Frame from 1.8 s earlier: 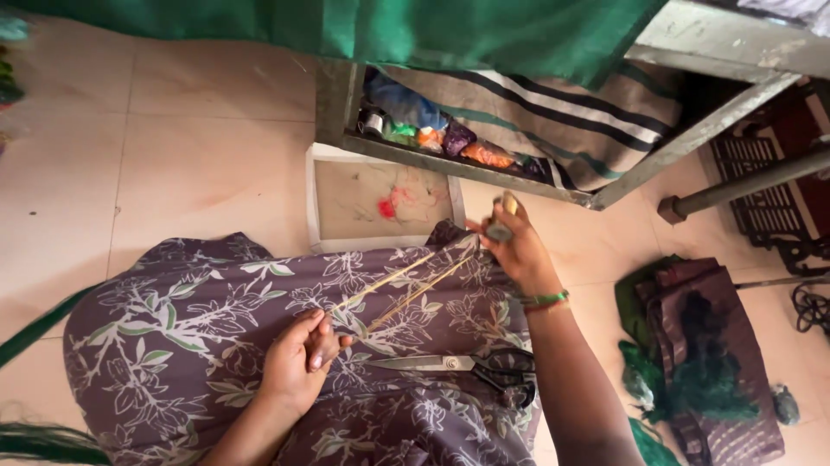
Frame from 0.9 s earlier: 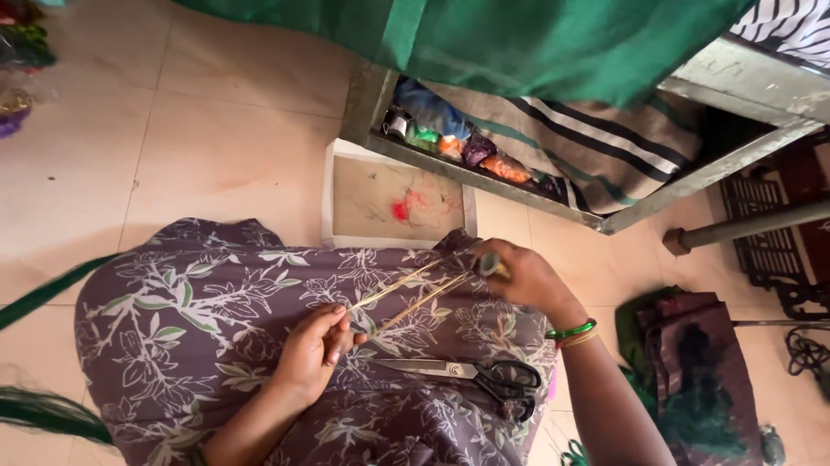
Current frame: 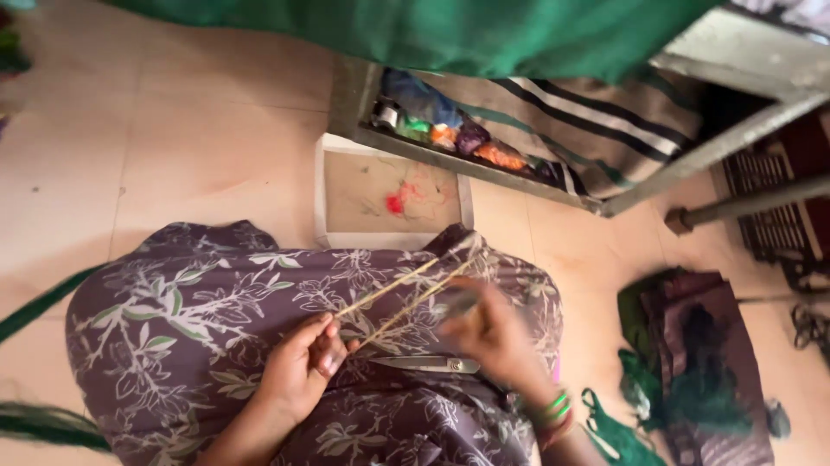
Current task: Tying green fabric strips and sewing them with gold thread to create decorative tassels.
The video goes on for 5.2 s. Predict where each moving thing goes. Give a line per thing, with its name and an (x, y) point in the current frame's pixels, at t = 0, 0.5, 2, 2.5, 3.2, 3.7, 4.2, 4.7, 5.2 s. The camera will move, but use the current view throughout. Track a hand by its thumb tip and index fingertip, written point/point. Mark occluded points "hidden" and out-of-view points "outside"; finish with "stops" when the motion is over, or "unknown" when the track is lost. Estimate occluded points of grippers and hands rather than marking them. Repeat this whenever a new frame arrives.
spool of gold thread: (463, 306) (505, 258) (389, 444) (520, 260) (468, 389) (616, 313) (594, 345) stops
bundle of gold thread strands: (397, 300) (415, 312) hidden (399, 277) (391, 319) (397, 271) (397, 320) (419, 299) (440, 279)
left hand: (324, 317)/(327, 336) (354, 328)/(357, 351) (411, 324)/(422, 334) (309, 287)/(315, 304) (407, 373)/(406, 358) (307, 280)/(312, 292) (354, 310)/(367, 332) (389, 335)/(403, 340) (451, 349)/(461, 332)
right hand: (448, 338)/(449, 284) (503, 222)/(479, 212) outside/(374, 321) (519, 241)/(524, 230) (446, 381)/(418, 307) (598, 305)/(612, 298) (545, 298)/(588, 275) (395, 330)/(388, 307) (502, 334)/(480, 332)

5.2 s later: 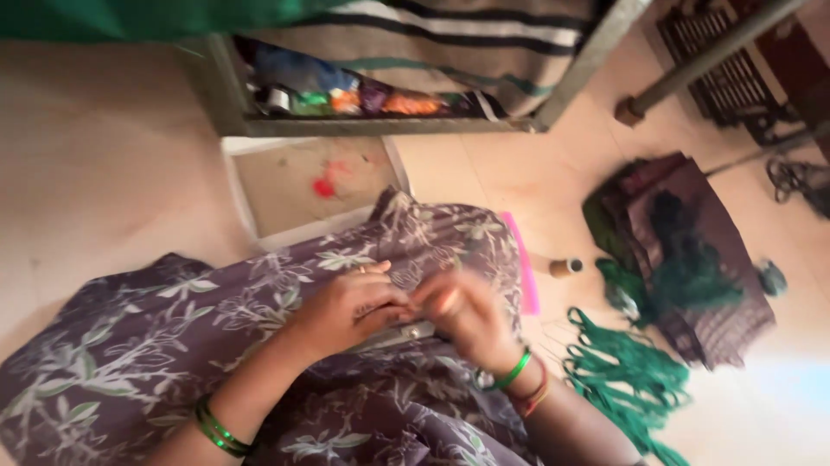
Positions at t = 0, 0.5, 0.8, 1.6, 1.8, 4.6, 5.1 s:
bundle of gold thread strands: (369, 261) (385, 235) (356, 236) (337, 242) (334, 244) outside outside
black-handled scissors: (415, 331) (434, 330) (485, 352) (406, 302) (421, 297) hidden hidden
left hand: (406, 325)/(413, 305) (372, 258)/(378, 264) (347, 247)/(353, 252) (326, 244)/(335, 250) (325, 245)/(334, 255) outside outside
right hand: (442, 299)/(425, 301) (488, 364)/(479, 331) (533, 388)/(518, 356) (449, 349)/(444, 323) (460, 347)/(463, 320) unknown

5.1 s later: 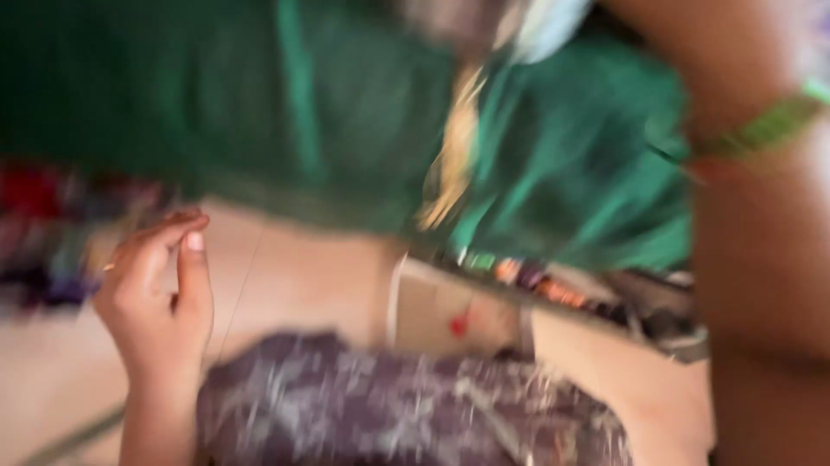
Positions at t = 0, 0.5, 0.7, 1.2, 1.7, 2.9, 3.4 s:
bundle of green thread: hidden hidden hidden hidden outside (504, 332) (748, 386)
left hand: (198, 229)/(203, 223) (189, 414)/(188, 405) (228, 383)/(223, 370) (513, 430)/(517, 418) (453, 395)/(454, 382) (515, 308)/(532, 284) (674, 369)/(687, 367)

